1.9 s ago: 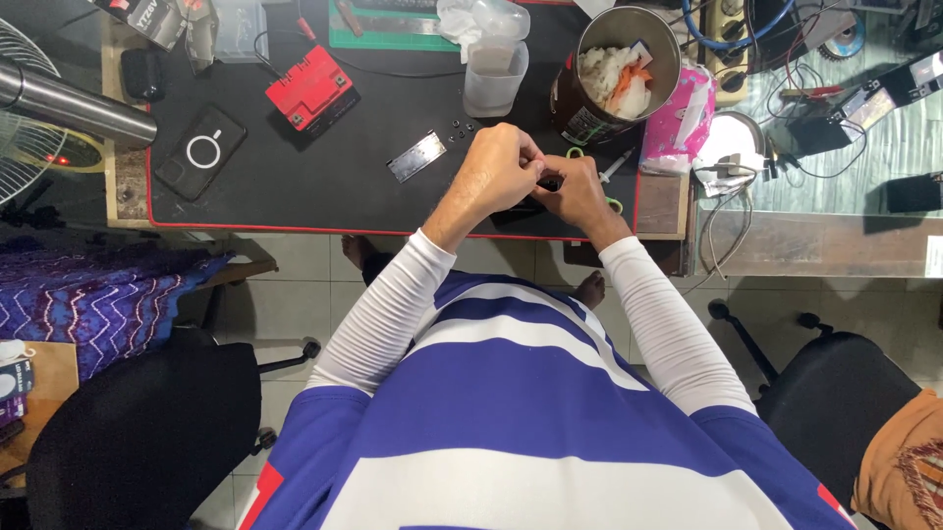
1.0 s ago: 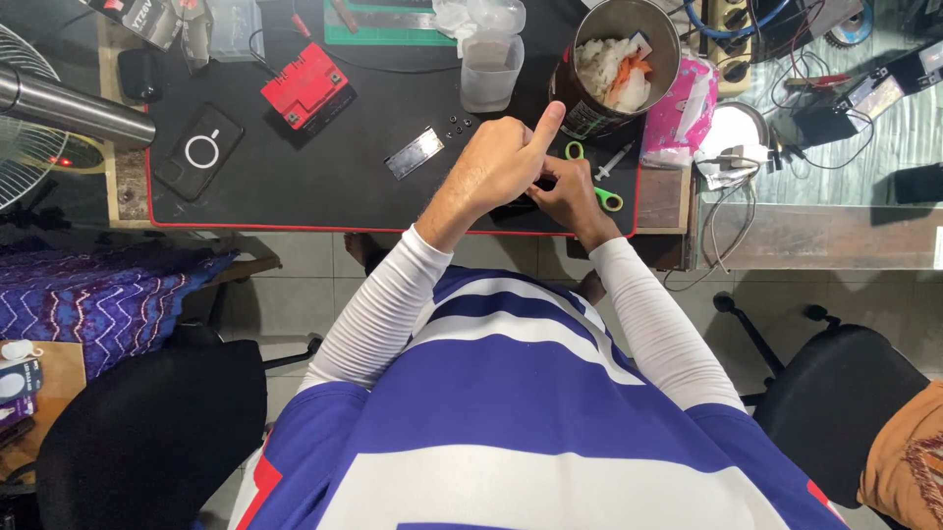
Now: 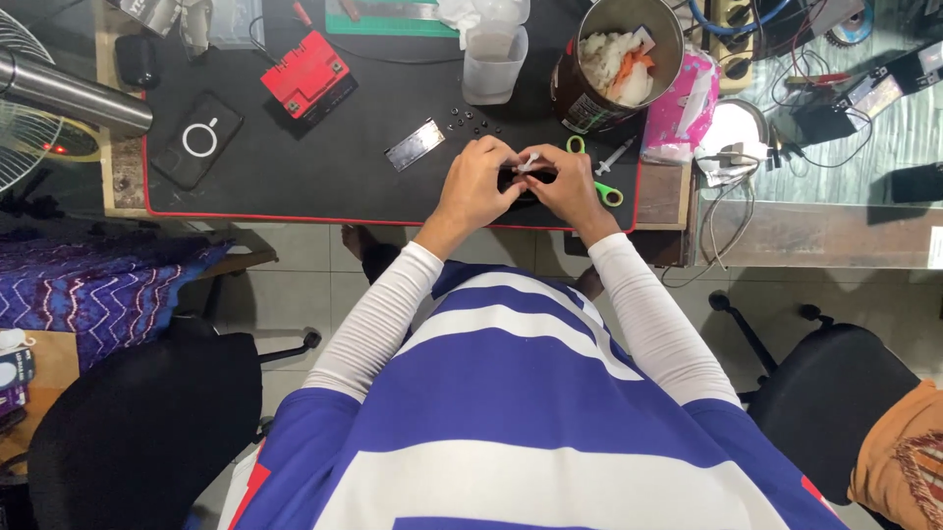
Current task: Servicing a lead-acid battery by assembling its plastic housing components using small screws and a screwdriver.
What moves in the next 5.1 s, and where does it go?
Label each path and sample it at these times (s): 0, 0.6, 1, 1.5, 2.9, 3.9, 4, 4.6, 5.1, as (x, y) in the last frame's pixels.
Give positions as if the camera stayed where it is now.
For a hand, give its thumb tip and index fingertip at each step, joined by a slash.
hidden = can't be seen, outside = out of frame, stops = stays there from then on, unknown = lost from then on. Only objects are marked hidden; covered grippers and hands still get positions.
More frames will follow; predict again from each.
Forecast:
small clear syringe with white plunger: (528, 165) (532, 165) (532, 165) (523, 165) (654, 121) (640, 130) (639, 129) (641, 109) (641, 102)
left hand: (517, 189)/(516, 166) (498, 197)/(497, 167) (521, 180)/(518, 168) (521, 175)/(520, 174) (655, 107)/(674, 93) (640, 100)/(641, 117) (641, 100)/(641, 116) (648, 91)/(646, 114) (648, 84)/(646, 111)
right hand: (524, 180)/(520, 157) (581, 178)/(603, 117) (540, 156)/(541, 135) (527, 149)/(528, 148) (623, 177)/(653, 118) (634, 159)/(642, 116) (634, 152)/(643, 116) (632, 125)/(640, 116) (634, 122)/(642, 114)

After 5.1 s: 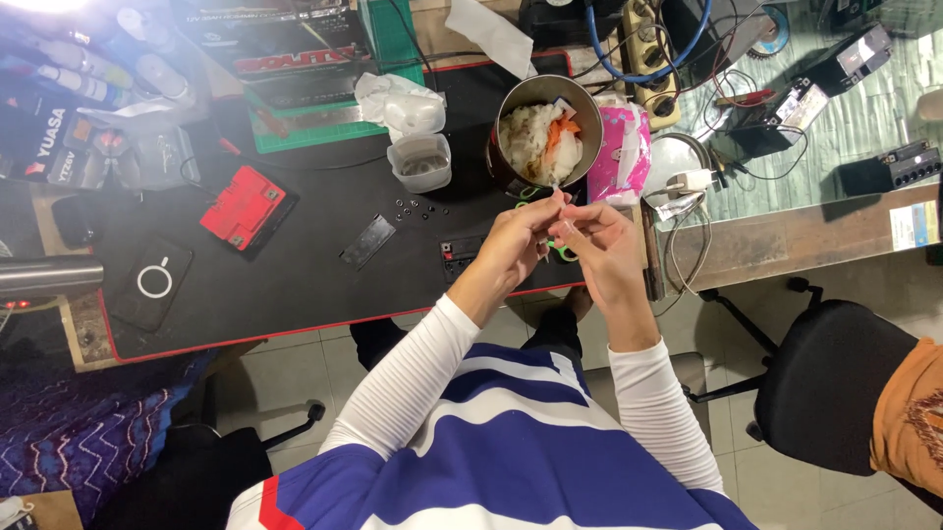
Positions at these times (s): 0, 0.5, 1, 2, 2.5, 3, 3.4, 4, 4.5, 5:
brown metal can of used tissues: (545, 134) (545, 134) (545, 134) (544, 129) (541, 129) (664, 178) (663, 189) stops
pink tissue pack: (620, 152) (620, 152) (620, 152) (620, 152) (632, 137) (796, 107) (770, 123) (536, 126) (517, 148) (517, 148)
left hand: (562, 189)/(568, 209) (457, 268)/(459, 290) (437, 264)/(447, 258) (517, 207)/(514, 180) (499, 189)/(516, 185) (626, 220)/(620, 211) (610, 219)/(629, 207) (583, 283)/(593, 242) (534, 248)/(557, 235) (565, 224)/(563, 217)
right hand: (556, 226)/(564, 214) (524, 226)/(519, 222) (475, 265)/(470, 262) (627, 178)/(640, 177) (646, 176)/(652, 164) (810, 123)/(826, 142) (782, 144)/(798, 156) (548, 136)/(573, 137) (620, 228)/(651, 224) (627, 231)/(642, 226)

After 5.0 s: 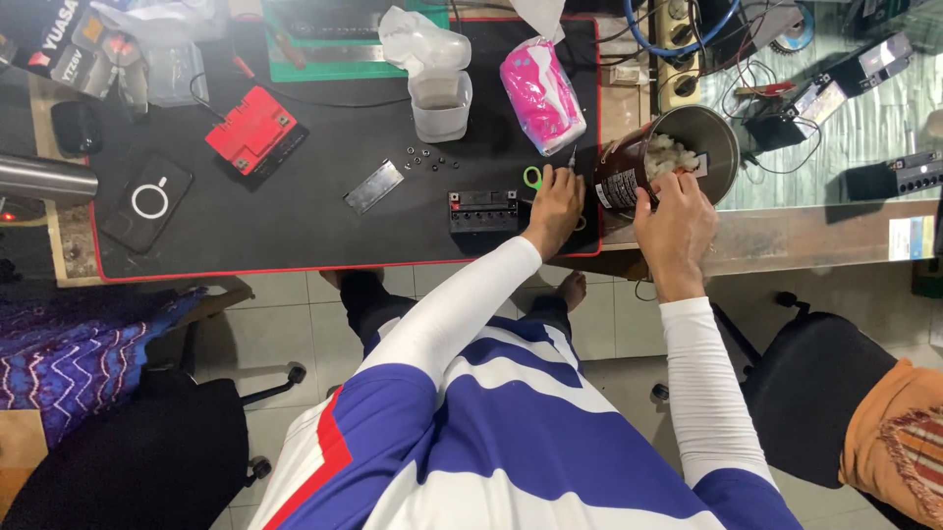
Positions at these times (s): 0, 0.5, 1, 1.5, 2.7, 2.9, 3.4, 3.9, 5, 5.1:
small clear syringe with white plunger: hidden (572, 185) (496, 199) (489, 199) hidden hidden hidden hidden hidden hidden
small syringe with needle: (572, 162) (564, 168) (554, 177) stops
left hand: (575, 189)/(574, 181) (462, 213)/(470, 203) (437, 224)/(438, 208) (435, 211)/(439, 199) (477, 211)/(477, 208) (481, 206)/(482, 209) (483, 205)/(488, 204) (484, 205)/(487, 204) (497, 206)/(498, 213) (484, 203)/(490, 210)
right hand: (638, 194)/(654, 189) (565, 189)/(561, 160) (491, 188)/(488, 198) (481, 190)/(476, 202) (469, 216)/(469, 204) (479, 211)/(475, 211) (477, 208)/(475, 212) (477, 208)/(478, 214) (487, 221)/(489, 220) (482, 217)/(482, 220)

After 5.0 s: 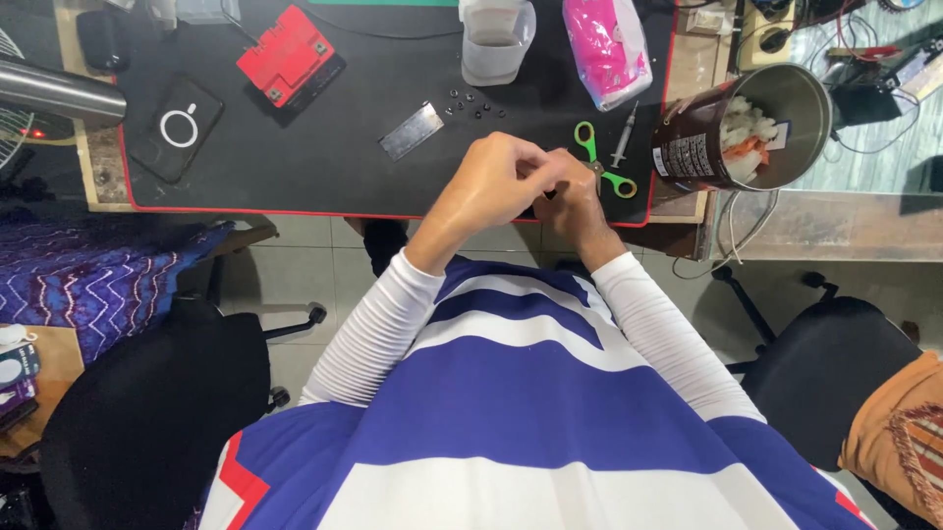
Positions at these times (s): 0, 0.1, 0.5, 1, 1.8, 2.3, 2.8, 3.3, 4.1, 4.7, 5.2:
left hand: (560, 168)/(558, 176) (542, 164)/(548, 172) (540, 170)/(550, 168) (519, 85)/(563, 176) (545, 178)/(562, 173) (528, 173)/(545, 171) (531, 171)/(547, 167) (533, 182)/(548, 181) (529, 176)/(541, 163) (529, 174)/(542, 163) (532, 162)/(538, 163)

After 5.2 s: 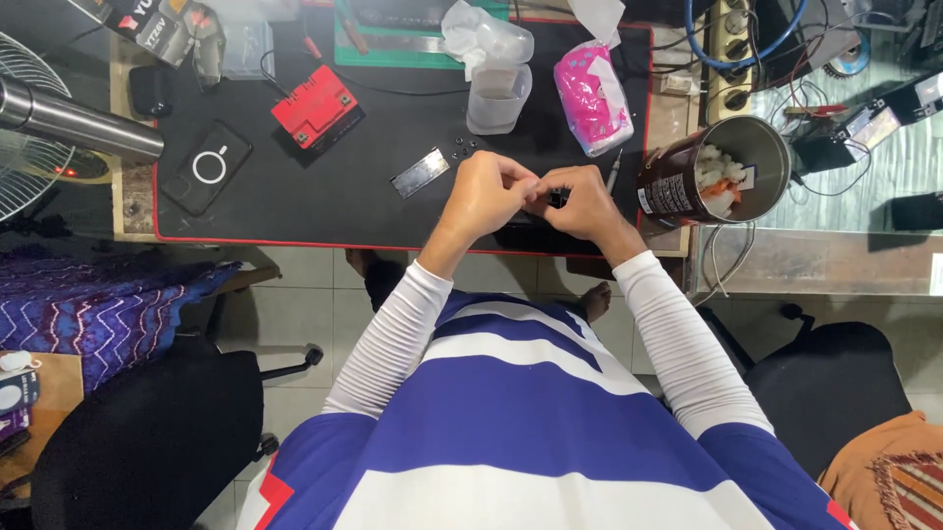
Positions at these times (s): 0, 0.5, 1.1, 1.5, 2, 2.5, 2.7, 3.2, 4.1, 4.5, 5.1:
small clear syringe with white plunger: hidden hidden hidden hidden hidden hidden hidden (540, 194) (535, 198) (556, 198) (762, 228)
left hand: (532, 185)/(537, 187) (540, 194)/(547, 190) (533, 193)/(546, 187) (544, 201)/(552, 191) (536, 196)/(547, 182) (547, 193)/(554, 178) (545, 192)/(554, 177) (513, 187)/(530, 157) (526, 205)/(524, 201) (537, 204)/(535, 197) (634, 230)/(637, 216)
right hand: (525, 202)/(536, 205) (528, 191)/(543, 208) (524, 196)/(543, 205) (528, 208)/(545, 204) (524, 196)/(538, 203) (528, 199)/(542, 200) (527, 197)/(541, 202) (528, 198)/(532, 192) (539, 195)/(535, 185) (561, 204)/(544, 187) (812, 279)/(753, 214)

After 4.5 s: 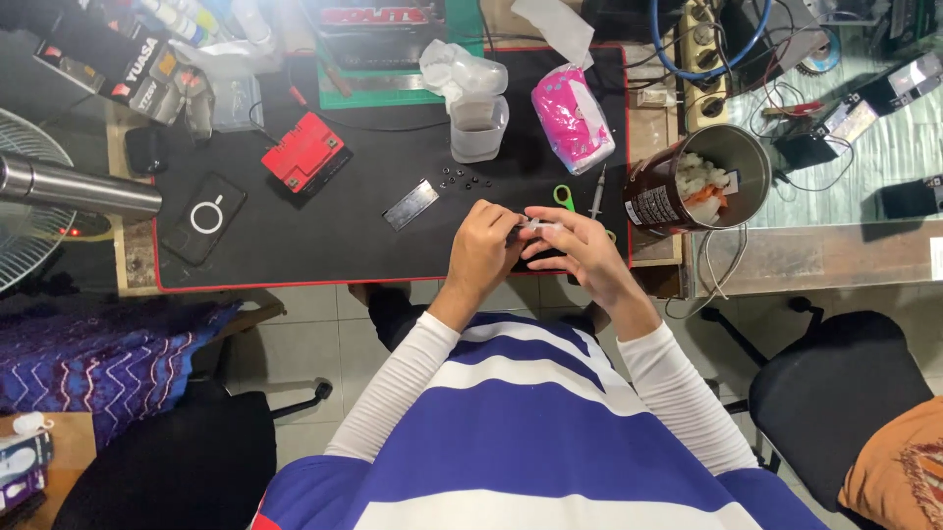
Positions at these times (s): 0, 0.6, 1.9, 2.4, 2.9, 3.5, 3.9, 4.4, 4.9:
small clear syringe with white plunger: (539, 224) (740, 239) (748, 224) (740, 225) (727, 232) (718, 238) (718, 231) (730, 238) (740, 221)
left hand: (523, 230)/(519, 224) (618, 249)/(619, 235) (531, 298)/(531, 293) (725, 254)/(737, 239) (718, 265)/(728, 262) (715, 254)/(725, 260) (715, 251)/(724, 253) (733, 271)/(742, 273) (736, 251)/(749, 253)
right hand: (542, 231)/(526, 214) (793, 287)/(732, 225) (751, 226)/(748, 221) (736, 220)/(723, 226) (739, 221)/(711, 226) (721, 215)/(709, 228) (711, 211)/(707, 223) (726, 209)/(724, 218) (727, 213)/(724, 223)

